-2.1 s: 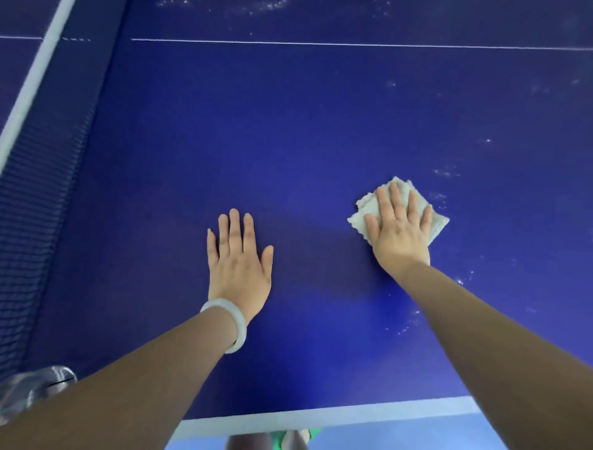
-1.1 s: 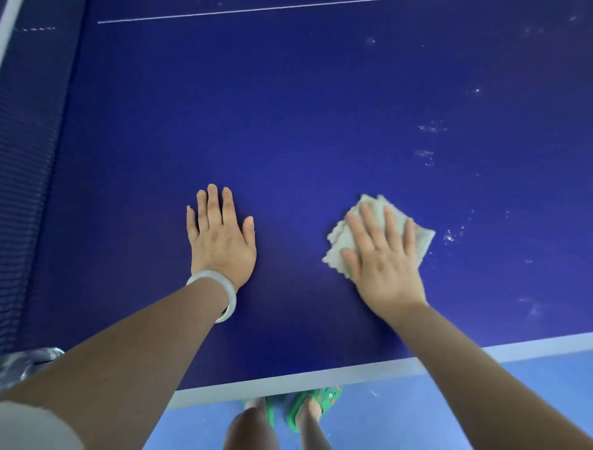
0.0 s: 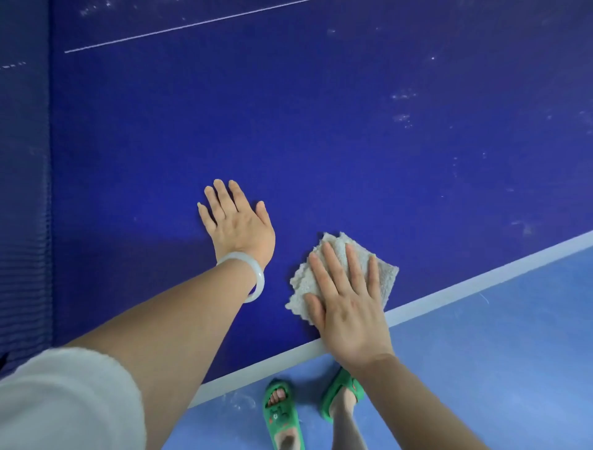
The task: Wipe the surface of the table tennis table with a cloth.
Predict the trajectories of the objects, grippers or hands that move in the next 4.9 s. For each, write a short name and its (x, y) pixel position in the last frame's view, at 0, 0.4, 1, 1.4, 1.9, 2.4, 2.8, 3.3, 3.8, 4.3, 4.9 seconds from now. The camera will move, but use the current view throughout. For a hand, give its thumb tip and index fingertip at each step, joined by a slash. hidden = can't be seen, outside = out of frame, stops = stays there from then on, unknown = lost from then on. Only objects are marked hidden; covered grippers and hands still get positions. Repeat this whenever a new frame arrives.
light grey cleaning cloth: (342, 282) (431, 237) (444, 238) (539, 187) (546, 200) (517, 144) (449, 143) (389, 131) (436, 155) (475, 181) (535, 193)
left hand: (256, 204)/(227, 185) (254, 206)/(227, 186) (367, 192)/(322, 173) (366, 191)/(322, 176) (368, 190)/(323, 176) (364, 190)/(324, 174) (364, 189)/(324, 173) (364, 188)/(323, 172) (362, 189)/(323, 173) (359, 192)/(322, 176) (368, 195)/(346, 171)
right hand: (313, 290)/(318, 256) (403, 231)/(415, 208) (418, 242)/(423, 211) (512, 182)/(520, 159) (518, 197)/(522, 176) (495, 142)/(499, 123) (431, 148)/(428, 125) (373, 139)/(368, 113) (414, 161)/(418, 132) (451, 182)/(461, 155) (510, 193)/(507, 171)

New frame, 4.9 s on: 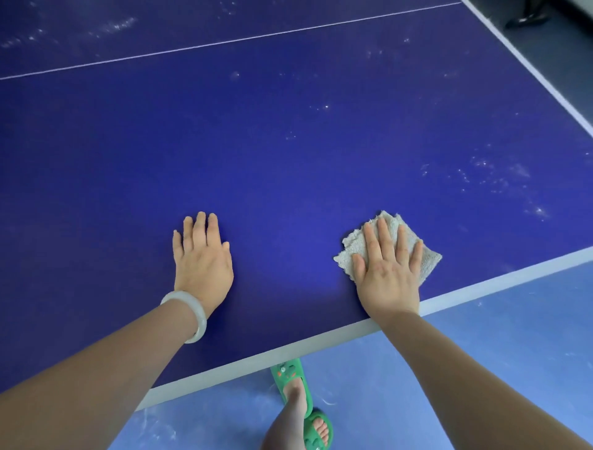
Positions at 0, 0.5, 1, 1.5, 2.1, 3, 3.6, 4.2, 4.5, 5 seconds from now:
light grey cleaning cloth: (388, 253) (452, 259) (440, 261) (469, 253) (474, 239) (539, 229) (483, 183) (492, 162) (448, 212) (458, 234)
left hand: (224, 244)/(206, 219) (294, 230)/(276, 203) (293, 231)/(275, 205) (294, 234)/(275, 208) (357, 233)/(343, 206) (401, 213)/(366, 198) (396, 215)/(364, 199) stops
right hand: (360, 253)/(371, 227) (426, 261)/(429, 234) (413, 263)/(413, 235) (445, 254)/(443, 228) (451, 235)/(458, 214) (515, 233)/(510, 209) (462, 184)/(463, 163) (468, 155)/(480, 138) (431, 224)/(421, 200) (443, 249)/(428, 221)

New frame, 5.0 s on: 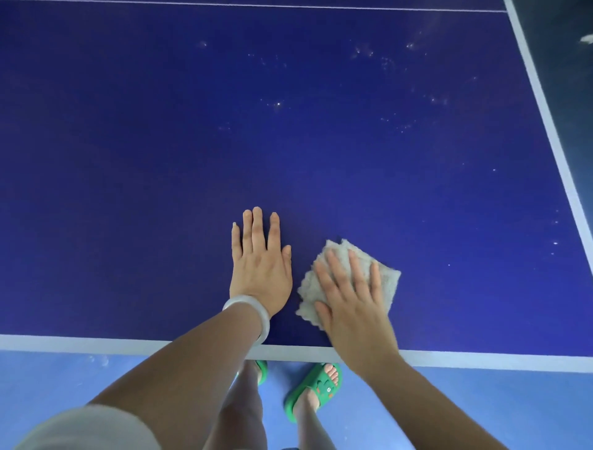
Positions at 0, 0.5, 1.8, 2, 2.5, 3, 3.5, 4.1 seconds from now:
light grey cleaning cloth: (348, 287) (385, 314) (561, 311) (570, 302) (574, 287) outside (570, 228) (495, 197)
left hand: (283, 243)/(269, 214) (284, 244)/(268, 214) (374, 244)/(341, 220) (373, 243)/(341, 220) (377, 243)/(343, 219) (379, 241)/(342, 220) (372, 241)/(342, 221) (379, 241)/(343, 219)
right hand: (323, 298)/(326, 262) (357, 326)/(362, 286) (535, 319)/(527, 280) (539, 300)/(542, 268) (544, 282)/(552, 253) (573, 274)/(572, 248) (555, 222)/(556, 200) (473, 203)/(476, 173)

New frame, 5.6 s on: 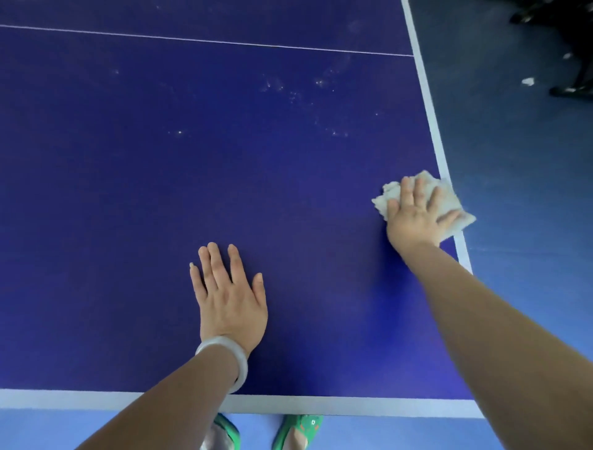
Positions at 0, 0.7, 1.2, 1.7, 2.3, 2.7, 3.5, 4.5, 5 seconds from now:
light grey cleaning cloth: (423, 207) (445, 271) (508, 406) (478, 334) (436, 259) (419, 244) (386, 235) (398, 143) (372, 111)
left hand: (254, 276)/(226, 252) (253, 275)/(225, 250) (253, 276)/(225, 250) (254, 277)/(226, 250) (253, 276)/(224, 251) (252, 275)/(226, 251) (254, 276)/(226, 254) (291, 170)/(264, 158) (290, 170)/(263, 158)
right hand: (400, 202)/(413, 179) (424, 280)/(426, 247) (508, 433)/(500, 383) (489, 332)/(478, 298) (408, 260)/(411, 233) (390, 244)/(396, 219) (356, 232)/(368, 206) (375, 142)/(383, 122) (351, 113)/(356, 93)

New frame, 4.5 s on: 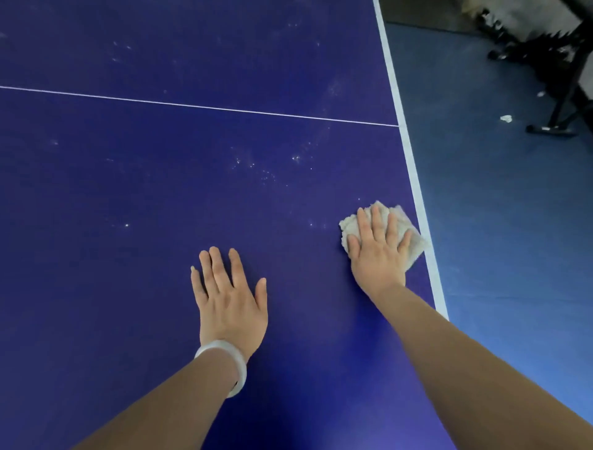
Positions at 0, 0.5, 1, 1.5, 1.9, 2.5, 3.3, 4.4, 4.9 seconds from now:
light grey cleaning cloth: (382, 238) (353, 196) (349, 189) (347, 161) (347, 136) (378, 160) (327, 248) (334, 245) (327, 261)
left hand: (258, 279)/(227, 257) (257, 278)/(227, 256) (256, 278)/(226, 257) (255, 278)/(226, 257) (255, 277)/(226, 256) (256, 277)/(226, 256) (256, 277)/(226, 255) (257, 278)/(228, 253) (146, 296)/(134, 263)
right hand: (356, 235)/(365, 209) (330, 200)/(335, 174) (330, 199)/(328, 173) (327, 166)/(326, 142) (328, 133)/(334, 114) (353, 154)/(365, 137) (303, 268)/(304, 234) (307, 248)/(320, 221) (294, 254)/(319, 231)

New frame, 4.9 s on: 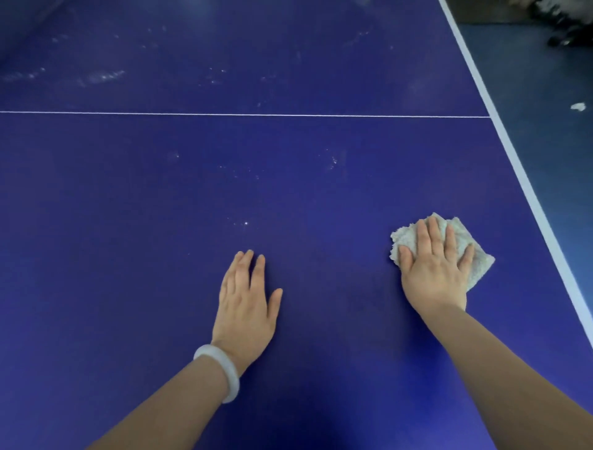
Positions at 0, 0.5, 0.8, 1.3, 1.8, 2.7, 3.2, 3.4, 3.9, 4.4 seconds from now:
light grey cleaning cloth: (441, 253) (400, 204) (332, 177) (308, 150) (315, 191) (325, 241) (279, 262) (269, 221) (294, 267) (272, 260)
left hand: (277, 286)/(259, 257) (255, 271)/(239, 249) (254, 272)/(239, 249) (255, 271)/(239, 247) (256, 269)/(240, 245) (234, 270)/(229, 242) (128, 267)/(118, 242) stops
right hand: (406, 247)/(425, 225) (368, 202)/(389, 180) (305, 188)/(313, 161) (283, 160)/(289, 137) (287, 199)/(298, 173) (290, 239)/(314, 213) (247, 252)/(276, 230) (242, 218)/(266, 196) (264, 257)/(294, 237) (242, 247)/(275, 232)

